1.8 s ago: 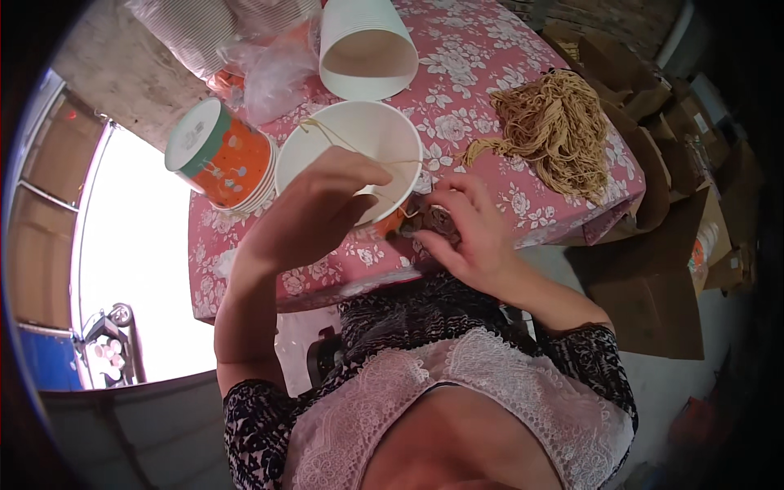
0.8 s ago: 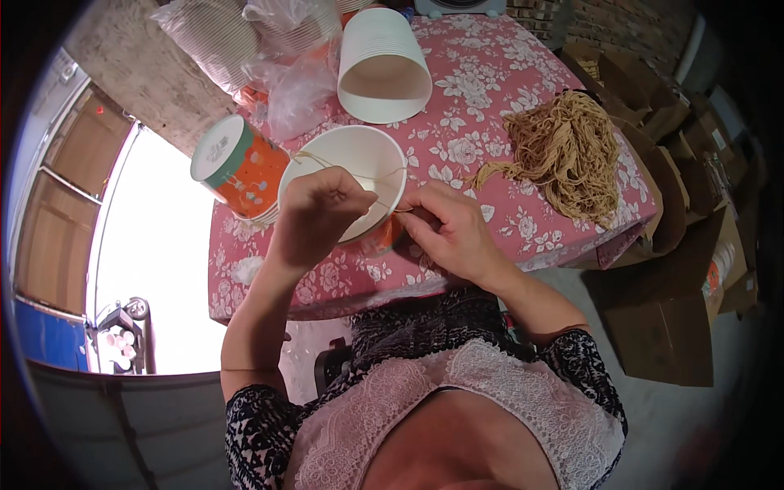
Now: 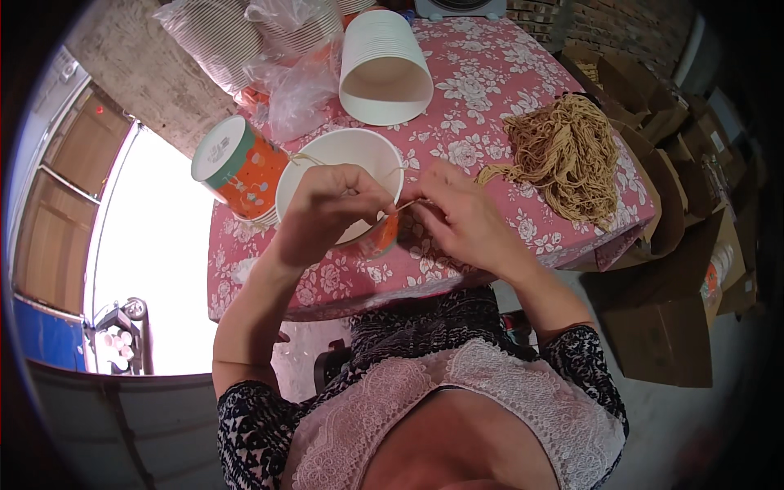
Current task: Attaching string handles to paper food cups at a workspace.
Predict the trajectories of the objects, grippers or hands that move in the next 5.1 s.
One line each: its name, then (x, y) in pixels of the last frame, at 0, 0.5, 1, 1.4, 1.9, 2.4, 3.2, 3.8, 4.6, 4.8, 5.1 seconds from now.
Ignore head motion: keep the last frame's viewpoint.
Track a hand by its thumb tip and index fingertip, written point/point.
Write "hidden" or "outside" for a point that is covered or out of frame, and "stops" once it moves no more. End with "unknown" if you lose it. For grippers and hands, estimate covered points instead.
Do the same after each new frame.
tan string: (387, 184) (395, 176) (391, 168) (375, 169) (366, 184) (360, 178) (345, 180) (358, 200) (365, 201) stops
right hand: (418, 209)/(409, 198) (427, 183)/(428, 178) (410, 169)/(412, 191) (381, 161)/(380, 175) (403, 195)/(406, 188) (399, 200)/(406, 197) (395, 200)/(386, 189) (397, 198)/(389, 195) (395, 189)/(387, 195) (395, 195)/(394, 198) (405, 196)/(412, 192)

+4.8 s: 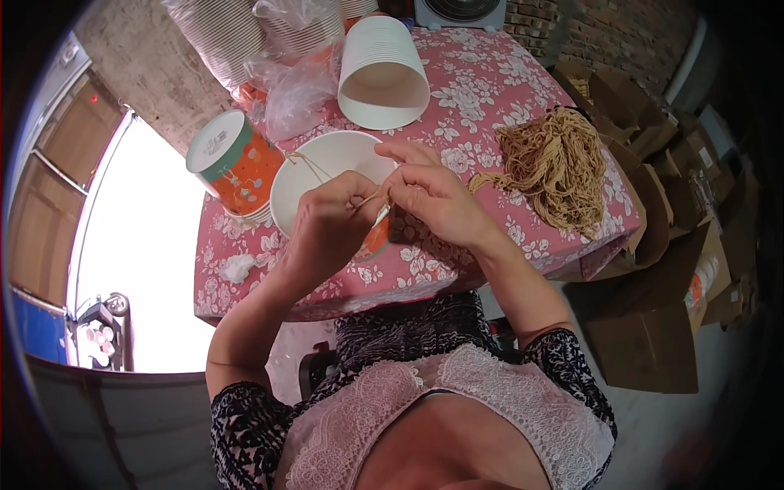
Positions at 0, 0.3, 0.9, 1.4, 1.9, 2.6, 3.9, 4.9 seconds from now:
orange paper bucket with white inside: (337, 184) (337, 182) (345, 184) (339, 179) (342, 181) (344, 181) (358, 177) (269, 152)
tan string: (363, 200) (364, 195) (366, 193) (366, 184) (357, 178) (361, 179) (381, 163) (207, 219)
left hand: (377, 198)/(367, 200) (367, 199)/(365, 204) (367, 169)/(369, 186) (371, 190)/(368, 191) (362, 211)/(363, 206) (367, 210)/(368, 204) (370, 213)/(375, 208) (245, 242)/(250, 227)
right hand: (391, 195)/(390, 198) (402, 197)/(408, 192) (397, 204)/(402, 199) (386, 194)/(386, 195) (393, 204)/(394, 198) (391, 218)/(391, 209) (420, 197)/(425, 196) (368, 194)/(366, 146)

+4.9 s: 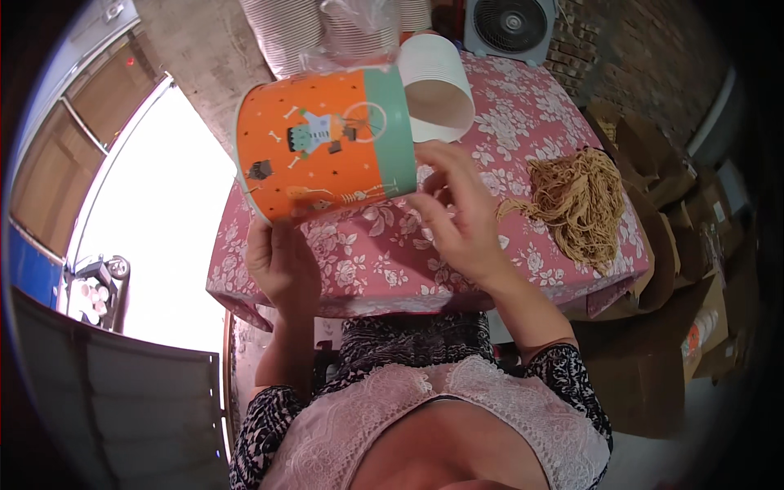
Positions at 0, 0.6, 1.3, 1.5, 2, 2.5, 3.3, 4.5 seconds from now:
orange paper bucket with white inside: (325, 142) (185, 128) (269, 144) (280, 139) stops
orange paper bucket with white inside: (439, 107) (439, 107) (439, 107) (439, 107) (437, 112) (441, 124) (401, 172) (412, 171)
tan string: hidden hidden hidden hidden hidden hidden (554, 220) (466, 243)
left hand: (284, 223)/(291, 210) (260, 211)/(253, 197) (332, 230)/(336, 224) (357, 200)/(356, 189) (420, 83)/(426, 75) (418, 92)/(422, 84) (345, 141)/(338, 135) (407, 238)/(414, 210)
right hand: (415, 198)/(423, 154) (213, 102)/(201, 91) (312, 166)/(298, 147) (383, 218)/(376, 205) (524, 250)/(518, 244) (567, 252)/(553, 250) (559, 234)/(558, 225) (473, 236)/(465, 233)

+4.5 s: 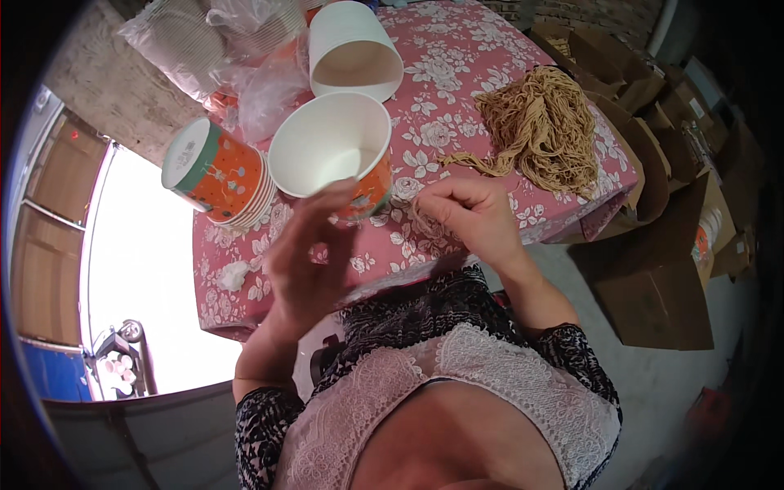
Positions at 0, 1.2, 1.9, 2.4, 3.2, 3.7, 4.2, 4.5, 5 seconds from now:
orange paper bucket with white inside: (334, 153) (334, 153) (354, 167) (364, 169) (348, 166) (351, 161) (358, 162) stops
tan string: (419, 211) (380, 216) (431, 190) (421, 207) (406, 227) (401, 226) (432, 201) (427, 214) (418, 223)
left hand: (349, 227)/(343, 197) (298, 214)/(300, 203) (307, 168)/(314, 159) (327, 182)/(332, 180) (371, 209)/(376, 201) (386, 204)/(379, 209) (226, 197)/(225, 200) (310, 258)/(299, 223) (399, 246)/(398, 237)
right hand: (424, 201)/(415, 200) (413, 223)/(408, 225) (430, 142)/(425, 116) (405, 168)/(396, 140) (402, 206)/(400, 192) (394, 209)/(396, 192) (438, 172)/(424, 151) (440, 173)/(418, 154) (429, 221)/(422, 212)

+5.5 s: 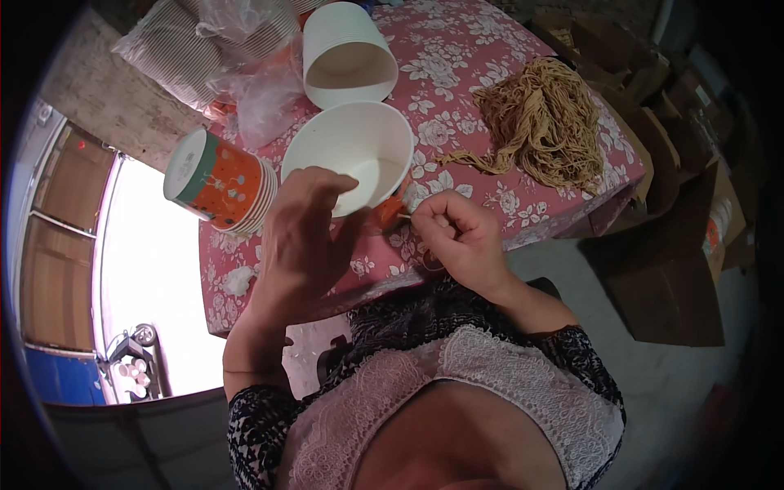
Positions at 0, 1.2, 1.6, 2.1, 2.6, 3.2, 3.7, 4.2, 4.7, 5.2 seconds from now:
tan string: (410, 220) (402, 208) (397, 198) (399, 201) (377, 170) (393, 177) (398, 178) (397, 157) (389, 173) (390, 189)
left hand: (356, 201)/(350, 189) (383, 200)/(394, 196) (366, 192)/(363, 201) (379, 184)/(378, 195) (398, 189)/(396, 188) (387, 183)/(387, 187) (384, 193)/(379, 191) (381, 185)/(380, 181) (383, 189)/(382, 188) (375, 189)/(371, 193)
right hand: (414, 225)/(417, 224) (404, 208)/(409, 206) (418, 209)/(422, 211) (409, 206)/(410, 214) (389, 162)/(394, 167) (409, 184)/(408, 173) (413, 193)/(411, 181) (406, 175)/(386, 137) (396, 178)/(389, 176) (404, 189)/(411, 184)

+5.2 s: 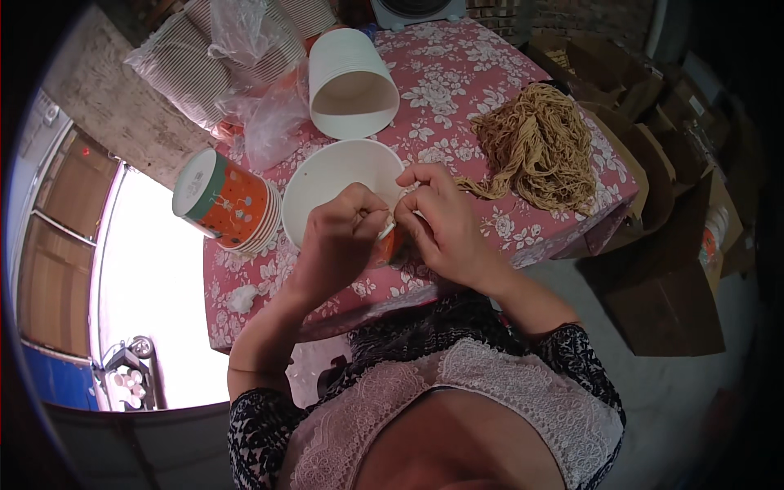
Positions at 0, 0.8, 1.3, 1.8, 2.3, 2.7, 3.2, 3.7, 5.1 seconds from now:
tan string: (391, 214) (393, 220) (391, 222) (397, 229) (401, 224) (395, 226) (393, 215) (386, 219) (390, 226)
left hand: (377, 214)/(374, 218) (374, 213)/(378, 210) (372, 217)/(375, 214) (378, 219)/(380, 219) (377, 214)/(378, 209) (375, 218)/(378, 213) (376, 222)/(383, 220) (379, 218)/(378, 208) (358, 223)/(364, 221)
right hand: (404, 214)/(411, 210) (407, 221)/(406, 218) (402, 222)/(401, 223) (412, 217)/(409, 213) (411, 236)/(418, 220) (407, 229)/(408, 218) (396, 220)/(398, 213) (394, 227)/(394, 218) (417, 238)/(414, 232)

